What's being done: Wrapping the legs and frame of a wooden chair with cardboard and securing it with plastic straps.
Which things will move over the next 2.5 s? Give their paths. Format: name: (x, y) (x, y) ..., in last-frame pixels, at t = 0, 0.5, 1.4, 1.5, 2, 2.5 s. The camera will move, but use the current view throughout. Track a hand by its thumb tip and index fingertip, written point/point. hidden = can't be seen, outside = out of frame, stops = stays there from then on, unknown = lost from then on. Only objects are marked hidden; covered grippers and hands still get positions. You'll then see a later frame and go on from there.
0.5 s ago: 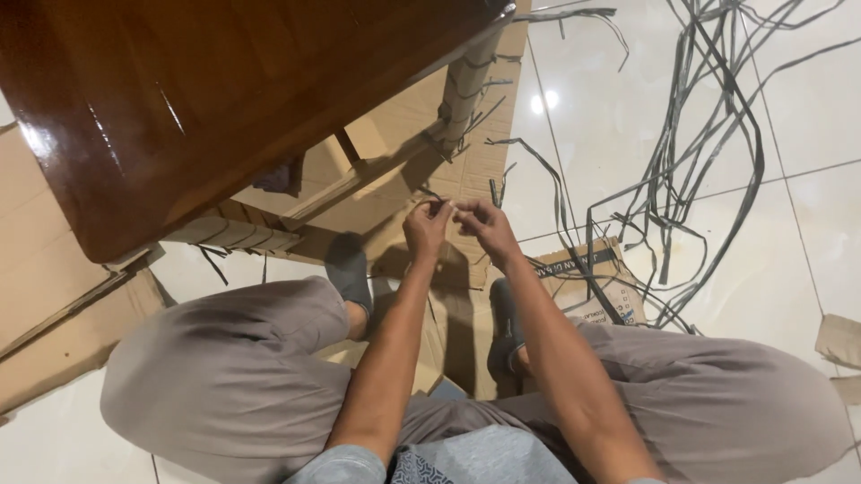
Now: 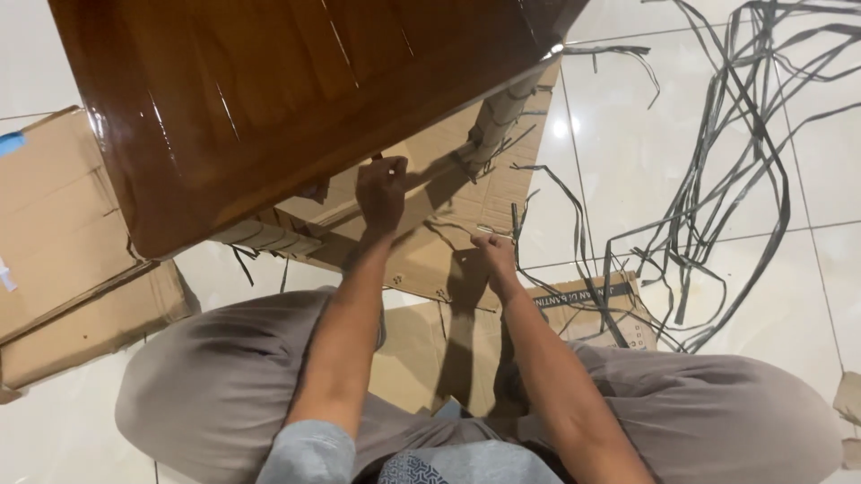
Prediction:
short black plastic strap: (448, 226) (427, 200) (426, 212) (427, 213) (420, 185) (432, 187)
left hand: (407, 167)/(401, 168) (410, 184)/(409, 200) (414, 188)/(407, 190) (418, 186)/(408, 183) (418, 184)/(414, 195) (410, 182)/(407, 198)
right hand: (473, 237)/(473, 243) (435, 204)/(430, 204) (430, 220)/(430, 227) (431, 220)/(430, 229) (427, 179)/(431, 181) (459, 169)/(446, 177)

